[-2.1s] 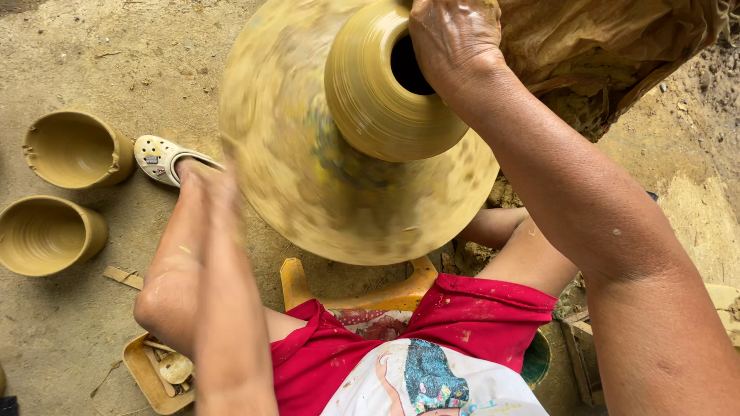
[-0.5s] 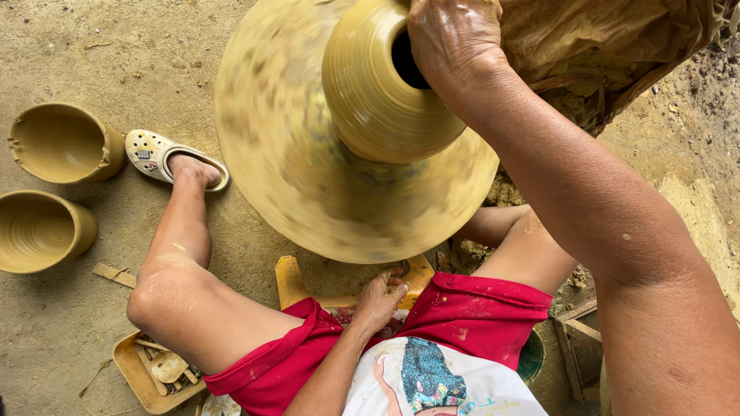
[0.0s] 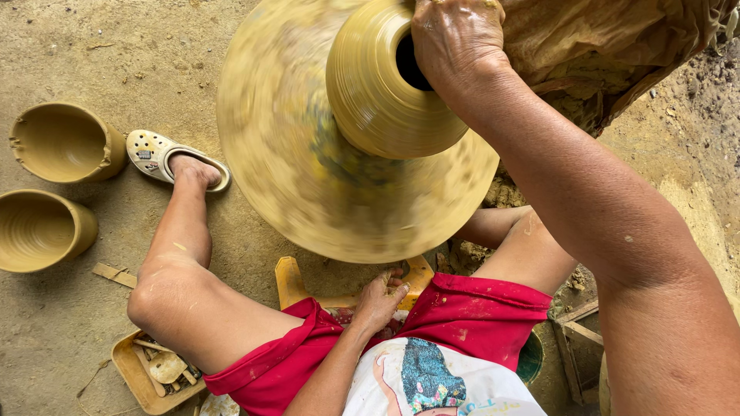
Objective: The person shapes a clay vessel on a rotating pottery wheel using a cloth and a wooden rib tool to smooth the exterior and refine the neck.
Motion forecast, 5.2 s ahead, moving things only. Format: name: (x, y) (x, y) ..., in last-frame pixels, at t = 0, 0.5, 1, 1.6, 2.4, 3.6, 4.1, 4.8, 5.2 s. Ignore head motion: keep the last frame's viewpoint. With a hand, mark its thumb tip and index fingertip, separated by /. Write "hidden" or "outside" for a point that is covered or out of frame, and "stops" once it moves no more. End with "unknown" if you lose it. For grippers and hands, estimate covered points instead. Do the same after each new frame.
narrow-necked clay vessel: (398, 79) (397, 81) (402, 77) (403, 80) (403, 77) (404, 73) (413, 79) (402, 79) (407, 84)
left hand: (407, 288)/(399, 273) (407, 286)/(399, 272) (409, 285)/(400, 270) (410, 284)/(401, 270) (412, 283)/(401, 269) (409, 282)/(400, 268) (409, 284)/(399, 269) (400, 285)/(396, 274) (290, 215)/(287, 216)
right hand: (442, 36)/(454, 11) (446, 37)/(460, 14) (449, 42)/(464, 21) (454, 43)/(470, 23) (463, 46)/(479, 29) (442, 43)/(460, 2) (468, 27)/(480, 23) (458, 39)/(467, 31) (453, 35)/(462, 30)

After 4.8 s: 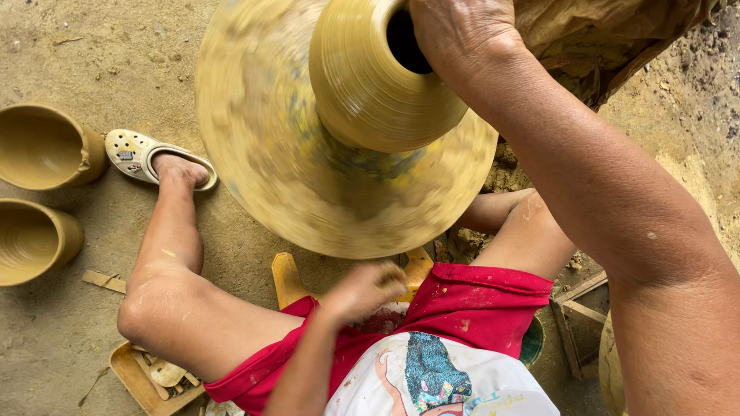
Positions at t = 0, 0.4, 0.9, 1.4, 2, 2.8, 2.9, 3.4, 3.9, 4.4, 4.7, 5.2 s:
round pottery wheel: (347, 116) (352, 118) (335, 125) (335, 125) (335, 125) (335, 125) (335, 125) (335, 125) (335, 125) (335, 125) (366, 128) (355, 108)
narrow-necked clay vessel: (387, 69) (392, 75) (395, 75) (394, 78) (394, 75) (509, 155) stops
wooden rib tool: hidden hidden hidden hidden hidden outside outside outside outside outside (554, 388) (593, 86)
clay-stained orange cloth: hidden hidden outside (392, 1) outside (503, 251) (512, 271) (550, 354) (503, 310) stops
left hand: (395, 279)/(391, 269) (280, 213)/(278, 214) (413, 292)/(405, 277) (413, 296)/(403, 279) (413, 294)/(404, 277) (399, 302)/(394, 284) (388, 305)/(385, 285) (357, 309)/(352, 285) (374, 319)/(366, 296) (399, 326)/(390, 301) (273, 207)/(249, 186) (412, 282)/(398, 260)
right hand: (442, 26)/(452, 16) (437, 21)/(447, 16) (442, 34)/(449, 30) (445, 36)/(446, 30) (449, 39)/(455, 35) (697, 221)/(706, 210) outside (565, 341)/(560, 327) (522, 343)/(528, 338) (494, 294)/(492, 293) (496, 372)/(497, 374) (507, 96)/(523, 67)

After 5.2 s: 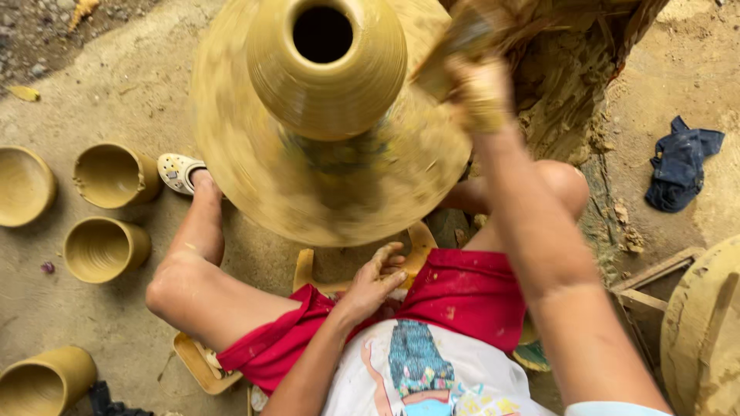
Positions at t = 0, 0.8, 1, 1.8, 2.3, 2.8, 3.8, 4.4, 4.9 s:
narrow-necked clay vessel: (327, 67) (317, 76) (319, 75) (314, 75) (319, 73) (318, 68) (316, 64) stops
wooden rib tool: (457, 49) (405, 34) (404, 32) (403, 37) (403, 39) (410, 34) (401, 37) (397, 39) (393, 34)
left hand: (401, 268)/(392, 246) (387, 275)/(387, 258) (387, 274)/(387, 258) (209, 160)/(189, 149) (298, 232)/(295, 224) (376, 276)/(379, 259) (387, 281)/(389, 264) (232, 185)/(216, 174) (386, 282)/(389, 265)
right hand: (445, 66)/(459, 29) (408, 71)/(418, 52) (407, 74)/(415, 53) (407, 74)/(405, 54) (408, 82)/(409, 45) (411, 86)/(408, 47) (403, 66)/(401, 42) (406, 71)/(405, 38) (404, 71)/(400, 42)

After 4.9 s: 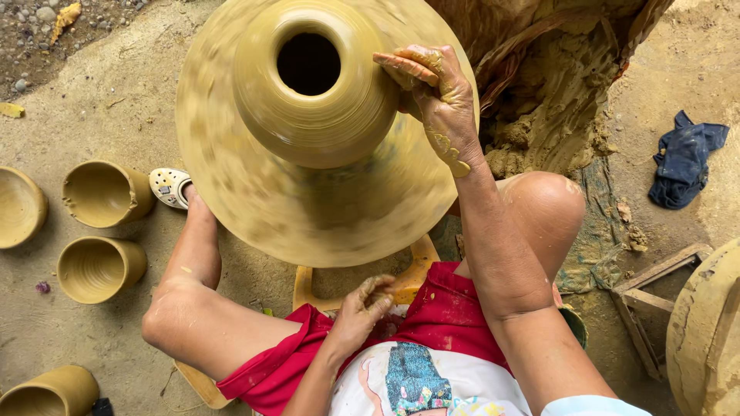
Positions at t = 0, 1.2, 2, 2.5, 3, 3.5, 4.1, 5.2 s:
narrow-necked clay vessel: (316, 83) (335, 106) (334, 107) (329, 105) (325, 107) (319, 103) (317, 108) (310, 105)
wooden rib tool: (405, 74) (401, 78) (393, 82) (389, 78) (382, 79) (374, 79) (363, 84) (353, 87)
left hand: (391, 299)/(394, 280) outside/(353, 8) outside/(383, 19) outside/(378, 12) outside/(368, 6) outside/(366, 5) (326, 2)/(365, 10) (326, 18)/(367, 20)
right hand: (410, 85)/(406, 54) (419, 96)/(398, 61) (422, 99)/(390, 66) (418, 97)/(386, 59) (408, 95)/(378, 59) (405, 93)/(371, 59) (395, 93)/(357, 61) (393, 99)/(349, 66)

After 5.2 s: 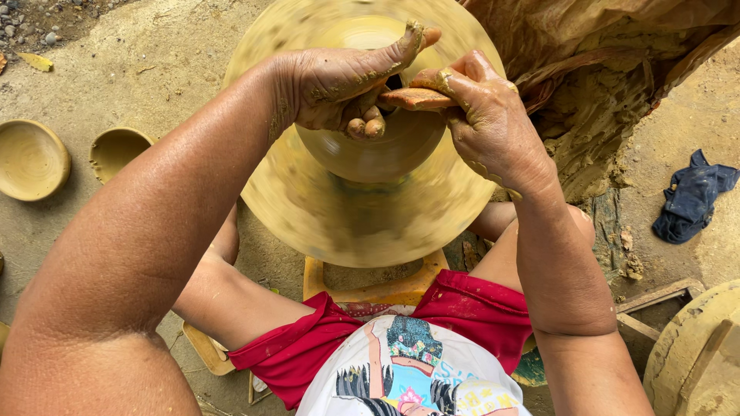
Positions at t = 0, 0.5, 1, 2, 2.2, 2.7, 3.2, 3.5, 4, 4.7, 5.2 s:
round pottery wheel: (365, 127) (365, 127) (357, 106) (364, 104) stops
narrow-necked clay vessel: (370, 111) (369, 104) (371, 74) (393, 49) (397, 54) (380, 68) (375, 77) (377, 77) (376, 77) (375, 76) (376, 68)
wooden rib tool: (416, 99) (444, 101) (463, 93) (467, 110) (472, 110) (468, 111) (462, 113) stops
left hand: (413, 33)/(436, 35) (422, 41)/(434, 40) (160, 86)/(161, 96) (400, 267)/(397, 247) (400, 268)/(397, 246) (396, 269)/(395, 251) (397, 269)/(394, 251) (397, 268)/(396, 251) (398, 270)/(396, 252) (388, 260)/(385, 241) (382, 238)/(368, 238)
right hand: (452, 116)/(417, 79) (468, 118)/(446, 88) (450, 113)/(463, 80) (451, 123)/(471, 95) (460, 119)/(477, 90) (458, 123)/(473, 90) (455, 117)/(467, 88) (458, 117)/(467, 86) (458, 119)/(468, 86) (456, 116)/(466, 86) (459, 113)/(470, 88)

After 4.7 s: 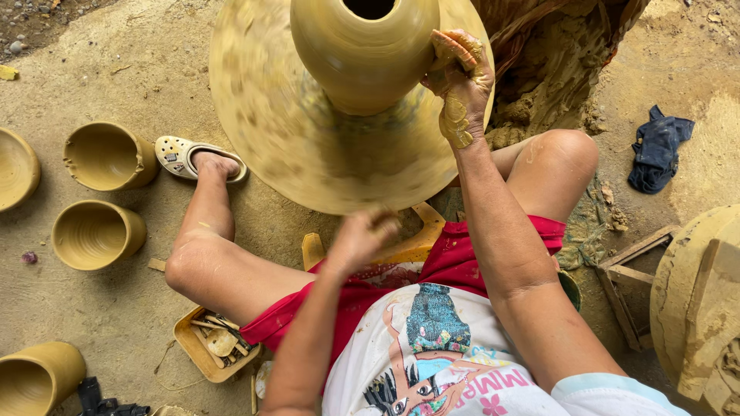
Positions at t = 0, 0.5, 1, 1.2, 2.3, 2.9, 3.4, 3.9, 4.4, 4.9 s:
wooden rib tool: (449, 57) (447, 57) (461, 61) (447, 66) (437, 80) (442, 72) (444, 69) (445, 58) (444, 55) (447, 41)
left hand: (392, 219)/(385, 205) (378, 215)/(363, 220) (397, 237)/(390, 226) stops
right hand: (443, 65)/(449, 34) (445, 62)/(454, 36) (452, 67)/(463, 40) (442, 79)/(453, 46) (429, 93)/(444, 65) (432, 84)/(450, 57) (436, 78)/(450, 50) (437, 65)/(450, 35) (434, 65)/(443, 31) (441, 54)/(448, 27)

